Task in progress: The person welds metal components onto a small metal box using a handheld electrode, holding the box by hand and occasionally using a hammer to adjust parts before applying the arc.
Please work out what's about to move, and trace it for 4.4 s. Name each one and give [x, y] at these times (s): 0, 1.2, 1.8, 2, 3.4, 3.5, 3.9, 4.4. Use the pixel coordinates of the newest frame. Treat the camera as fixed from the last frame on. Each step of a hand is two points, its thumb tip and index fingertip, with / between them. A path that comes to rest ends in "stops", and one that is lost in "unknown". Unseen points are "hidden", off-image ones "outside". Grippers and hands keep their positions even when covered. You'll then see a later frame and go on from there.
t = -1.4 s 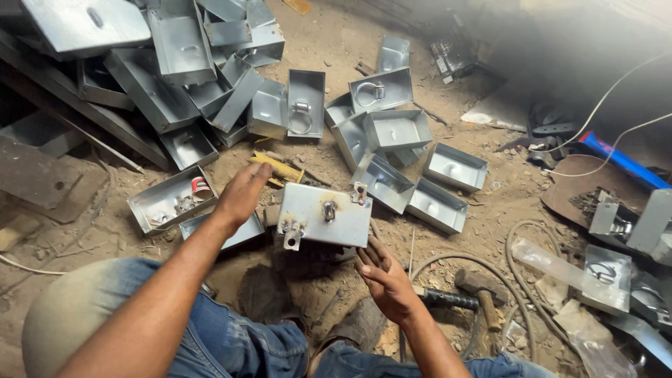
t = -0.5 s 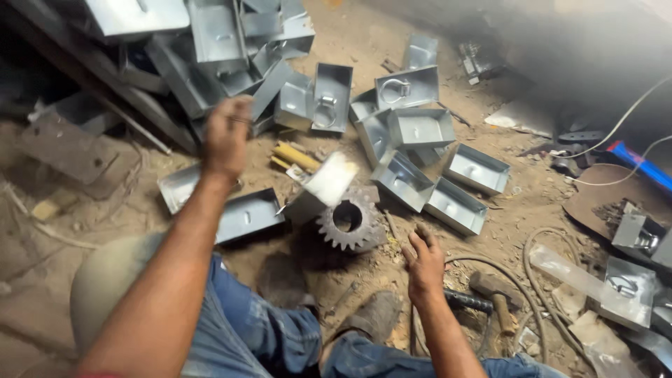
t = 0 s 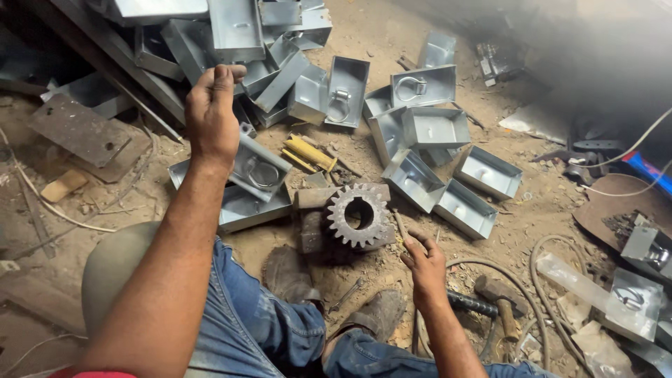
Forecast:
metal box with ring and welded tabs: [255, 168] [252, 155] [278, 148] [313, 152] [378, 231] [379, 230] stops
left hand: [221, 67]/[244, 73] [300, 192]/[268, 184] [289, 125]/[276, 121] [322, 130]/[310, 137] [346, 201]/[342, 192] [342, 202]/[339, 178] [346, 204]/[337, 162] [336, 200]/[341, 160]
right hand: [409, 241]/[409, 232] [406, 240]/[407, 229] [420, 233]/[422, 222] [447, 237]/[447, 224] [496, 290]/[500, 274] stops

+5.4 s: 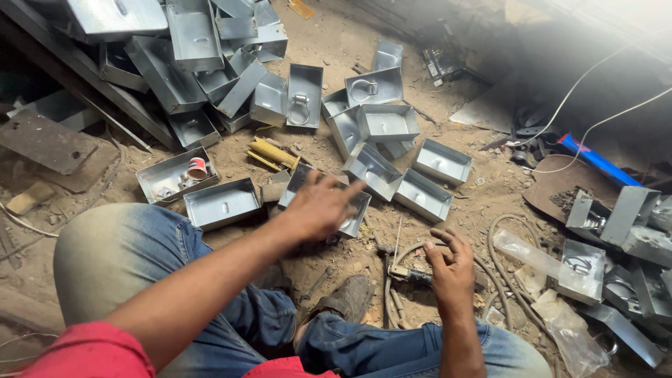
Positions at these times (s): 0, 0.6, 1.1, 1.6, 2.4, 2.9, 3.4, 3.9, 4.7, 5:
small steel wrench: [316, 283] [316, 283] [316, 283] [316, 283] [316, 283] [320, 286] hidden hidden [364, 240] [369, 220]
left hand: [361, 211]/[367, 177] [339, 207]/[336, 167] [301, 184]/[297, 174] [316, 214]/[303, 203] [321, 196]/[322, 190] [331, 195]/[333, 196] [318, 207]/[323, 206] [319, 219]/[326, 211] [334, 183]/[332, 175] [329, 177]/[325, 172]
right hand: [428, 244]/[431, 233] [427, 245]/[430, 235] [427, 246]/[430, 234] [427, 248]/[430, 237] [374, 262]/[376, 253] [312, 306]/[309, 290] [323, 291]/[326, 288] [323, 281]/[332, 277] [362, 240]/[359, 245] [368, 232]/[364, 228]

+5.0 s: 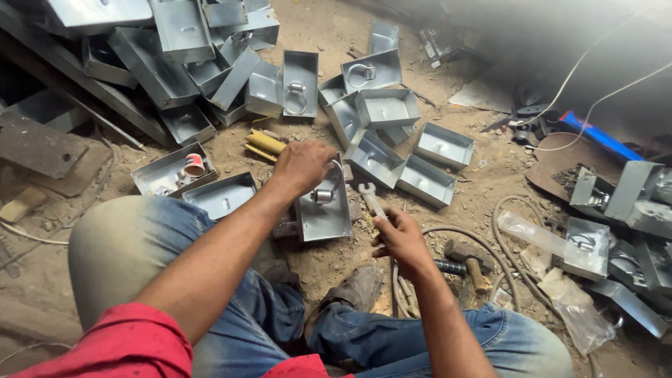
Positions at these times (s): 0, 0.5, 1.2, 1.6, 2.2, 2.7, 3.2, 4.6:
small steel wrench: [376, 206] [345, 203] [334, 201] [336, 195] [337, 197] [339, 209] [336, 206] [347, 281]
left hand: [332, 165]/[328, 160] [330, 170]/[326, 167] [325, 179]/[325, 167] [329, 184]/[334, 182] [332, 174]/[331, 176] [322, 165]/[337, 165] [316, 165]/[332, 163] [313, 227]/[317, 231]
right hand: [375, 218]/[371, 215] [351, 208]/[354, 207] [348, 205]/[349, 208] [342, 198]/[351, 197] [348, 196]/[352, 197] [348, 208]/[348, 213] [344, 212]/[344, 218] [355, 285]/[356, 284]

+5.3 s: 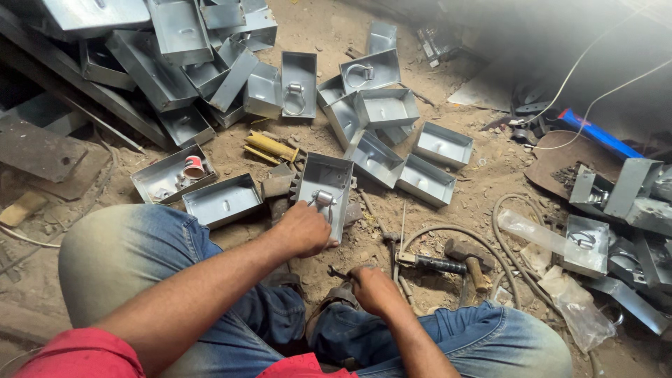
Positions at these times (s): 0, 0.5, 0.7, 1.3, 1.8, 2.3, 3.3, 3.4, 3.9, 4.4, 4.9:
small steel wrench: [342, 275] [337, 274] [336, 265] [340, 260] [343, 260] [347, 260] [341, 260] stops
left hand: [334, 248]/[311, 239] [321, 210]/[326, 204] [321, 221]/[319, 214] [324, 250]/[311, 219] [336, 160]/[332, 153] [319, 161]/[324, 155] [325, 189]/[332, 174] [320, 189]/[332, 178] [304, 207]/[312, 209] [281, 161]/[276, 151] [285, 161]/[283, 148]
right hand: [352, 280]/[351, 279] [350, 280]/[350, 279] [350, 273]/[345, 262] [356, 271]/[350, 263] [352, 270]/[352, 261] [352, 270]/[353, 259] [357, 257]/[360, 244] [358, 245]/[363, 232] [327, 222]/[326, 220] [332, 225]/[319, 227] [324, 228]/[328, 219]

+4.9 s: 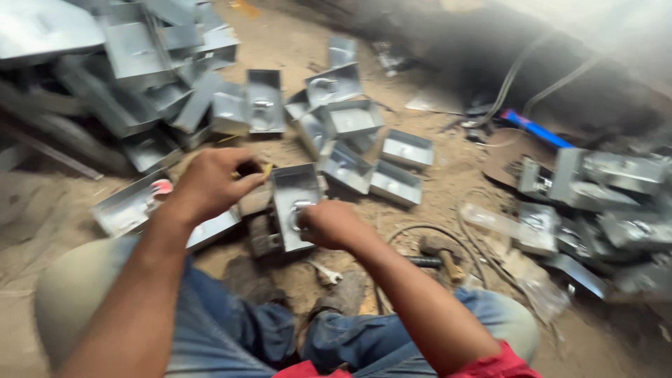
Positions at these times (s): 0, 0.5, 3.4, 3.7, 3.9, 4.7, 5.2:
metal box with ring and welded tabs: [297, 207] [305, 216] [523, 215] stops
left hand: [263, 179]/[260, 165] [235, 168]/[234, 162] unknown
right hand: [305, 239]/[308, 231] [315, 191]/[320, 193] [527, 278]/[527, 268] [506, 279]/[504, 268] [465, 257]/[462, 244] [349, 259]/[351, 253] [356, 252]/[354, 246]

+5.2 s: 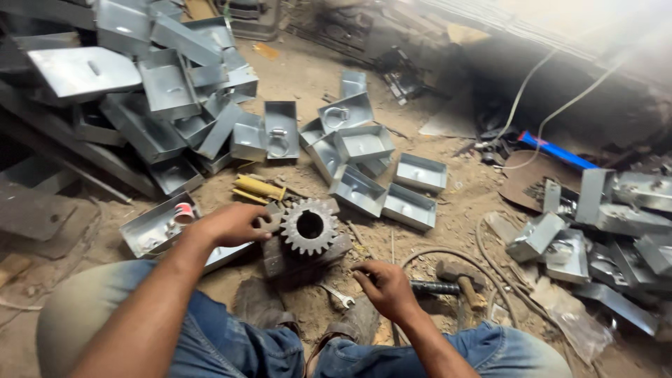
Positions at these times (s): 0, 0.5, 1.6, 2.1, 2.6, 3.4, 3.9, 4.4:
metal box with ring and tab: [280, 130] [280, 130] [280, 130] [280, 132] [281, 127] [318, 217] [327, 252] [328, 248]
left hand: [268, 239]/[269, 221] [275, 251]/[278, 232] [279, 170]/[280, 165] [290, 164]/[286, 165] [283, 127]/[282, 129] [270, 182]/[295, 191] [296, 216]/[313, 224] [305, 214]/[330, 222]
right hand: [355, 275]/[353, 269] [355, 276]/[353, 269] [353, 291]/[353, 282] unknown

